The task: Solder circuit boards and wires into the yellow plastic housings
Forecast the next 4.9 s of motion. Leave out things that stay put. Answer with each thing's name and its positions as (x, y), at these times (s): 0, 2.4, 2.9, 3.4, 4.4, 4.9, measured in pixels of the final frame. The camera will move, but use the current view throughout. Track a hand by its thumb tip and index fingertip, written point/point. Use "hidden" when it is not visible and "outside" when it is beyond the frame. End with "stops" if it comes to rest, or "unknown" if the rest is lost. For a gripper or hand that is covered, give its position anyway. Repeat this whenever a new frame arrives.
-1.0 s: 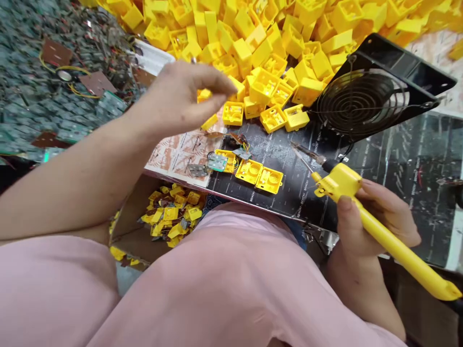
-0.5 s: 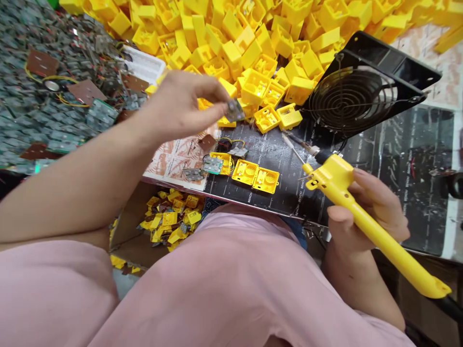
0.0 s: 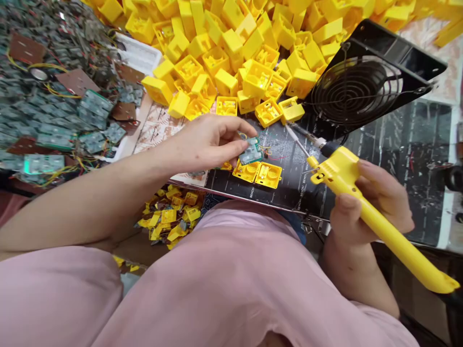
yellow soldering gun: (351, 190) hidden hidden (343, 213) (296, 126) (281, 97)
green circuit board with wires: (251, 151) hidden (236, 174) hidden hidden (238, 171)
left hand: (241, 148)/(253, 144) (257, 162)/(255, 161) (243, 156)/(240, 160) (256, 160)/(250, 164) (259, 161)/(252, 167) (229, 126)/(232, 131)

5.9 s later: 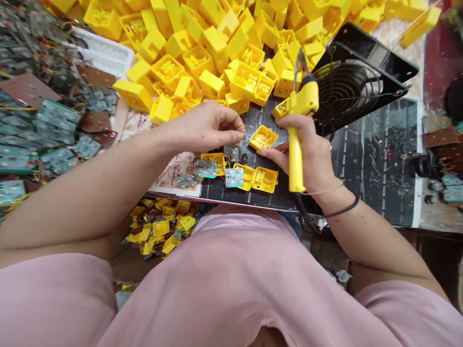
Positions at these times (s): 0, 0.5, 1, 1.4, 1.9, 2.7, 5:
yellow soldering gun: (299, 118) (283, 115) (393, 178) (339, 186) (327, 187) (341, 183) (364, 177)
yellow plastic housing: (263, 140) (262, 143) (267, 154) stops
yellow plastic housing: (238, 101) (238, 101) (238, 101) (238, 101) (238, 101) (238, 101) (258, 121)
left hand: (241, 137)/(241, 141) (242, 140)/(243, 144) (251, 145)/(251, 148) (255, 145)/(255, 148) (256, 144)/(253, 148) (252, 144)/(253, 147) (251, 127)/(260, 104)
right hand: (264, 151)/(277, 123) (257, 156)/(254, 129) (411, 191)/(434, 142) (316, 182)/(340, 162) (301, 185)/(320, 192) (319, 182)/(350, 156) (329, 184)/(370, 158)

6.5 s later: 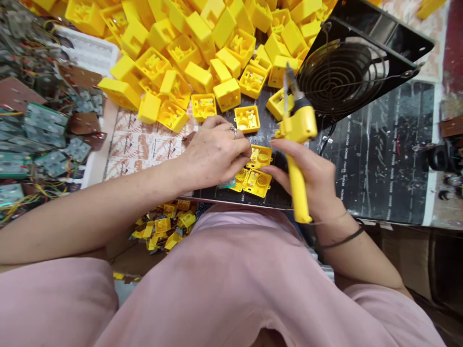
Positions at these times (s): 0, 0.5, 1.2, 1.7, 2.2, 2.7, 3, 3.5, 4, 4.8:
yellow soldering gun: (296, 143) (308, 163) (329, 199) (338, 196) (362, 175) (347, 165) (341, 161) (299, 103) (273, 88) (262, 114)
yellow plastic housing: (247, 119) (247, 119) (247, 119) (247, 119) (247, 119) (257, 131) (262, 132) (256, 109) (248, 129) (242, 140)
left hand: (244, 151)/(243, 158) (243, 152)/(241, 161) (242, 153)/(240, 162) (243, 154)/(239, 163) (244, 148)/(242, 151) (239, 123)/(247, 119) (255, 122)/(253, 123) (200, 138)/(205, 135) (209, 141)/(221, 127) (217, 138)/(224, 140)

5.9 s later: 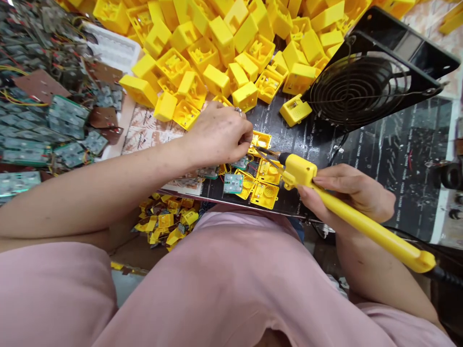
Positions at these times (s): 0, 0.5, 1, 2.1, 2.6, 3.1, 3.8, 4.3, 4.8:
yellow soldering gun: (318, 190) (318, 187) (327, 188) (341, 181) (319, 187) (337, 182) (336, 182) (322, 182) (311, 180)
left hand: (243, 141)/(243, 146) (247, 141)/(245, 147) (244, 137)/(240, 143) (239, 136)/(243, 141) (244, 140)/(243, 146) (245, 140)/(243, 146) (248, 136)/(241, 147) (247, 132)/(250, 139) (246, 133)/(244, 138)
right hand: (294, 184)/(306, 187) (289, 176)/(305, 188) (297, 185)/(310, 186) (317, 176)/(354, 145) (289, 184)/(308, 191) (307, 178)/(324, 186) (311, 177)/(332, 152) (296, 178)/(319, 171) (288, 174)/(300, 182)

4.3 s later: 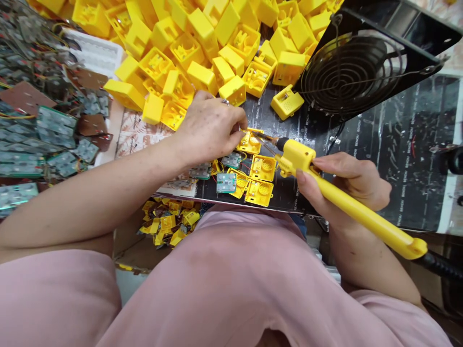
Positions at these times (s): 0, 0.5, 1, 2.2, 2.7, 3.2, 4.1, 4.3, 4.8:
yellow soldering gun: (315, 176) (304, 175) (315, 173) (369, 188) (375, 183) (382, 176) (341, 174) (329, 164) (300, 151)
yellow plastic housing: (239, 183) (239, 183) (239, 183) (178, 194) hidden hidden hidden hidden hidden
yellow plastic housing: (259, 193) (259, 193) (259, 193) (191, 201) hidden hidden hidden hidden hidden
yellow plastic housing: (263, 168) (263, 168) (263, 168) (192, 175) hidden hidden hidden hidden hidden
yellow plastic housing: (250, 142) (250, 142) (250, 142) (174, 150) hidden hidden hidden hidden hidden
green circuit board with wires: (226, 182) (226, 182) (226, 182) (164, 163) hidden hidden hidden hidden hidden
yellow plastic housing: hidden hidden hidden hidden hidden hidden (247, 156) (250, 160) (269, 161)
yellow plastic housing: hidden hidden hidden hidden hidden hidden (234, 172) (234, 179) (222, 176)
left hand: (239, 129)/(243, 135) (237, 130)/(237, 136) (236, 130)/(237, 136) (177, 186)/(184, 157) (146, 219)/(147, 216) (195, 217)/(207, 214) (234, 173)/(260, 145) (223, 170)/(234, 167) (221, 177)/(221, 158)
right hand: (288, 174)/(310, 165) (281, 170)/(292, 177) (293, 166)/(310, 176) (368, 193)/(386, 172) unknown

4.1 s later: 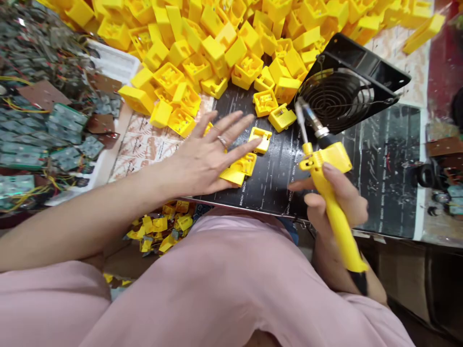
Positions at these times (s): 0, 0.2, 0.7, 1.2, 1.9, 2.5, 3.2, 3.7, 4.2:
yellow soldering gun: (326, 178) (316, 171) (292, 160) (283, 158) (268, 116) (284, 112) (263, 127) (273, 136) (279, 158)
yellow plastic housing: (245, 162) (247, 165) (265, 167) (261, 174) (250, 185) stops
yellow plastic housing: (232, 175) (232, 182) (220, 180) (224, 184) stops
yellow plastic housing: (260, 140) (260, 141) (260, 141) (260, 141) (256, 138) (259, 145) (249, 153) (242, 163) (242, 162)
yellow plastic housing: hidden (210, 151) (215, 148) (215, 148) (219, 147) (217, 159) stops
yellow plastic housing: (208, 129) (205, 133) (205, 133) (205, 133) (207, 128) (213, 132) (176, 149) (197, 179) (197, 179)
yellow plastic housing: hidden hidden hidden hidden hidden hidden (181, 121) (187, 120) (200, 156)
left hand: (232, 177)/(257, 152) (222, 174)/(233, 171) (219, 180)/(220, 163) (210, 186)/(236, 178) (218, 153)/(221, 146) (206, 130)/(220, 126) (181, 141)/(167, 139) (186, 122)/(185, 128) (181, 154)/(199, 152)
right hand: (303, 194)/(316, 168) (286, 181)/(282, 174) (256, 179)/(262, 168) (263, 182)/(262, 169) (257, 145)/(255, 132) (256, 138)/(259, 125) (248, 152)/(244, 140) (251, 162)/(251, 147) (249, 200)/(253, 170)

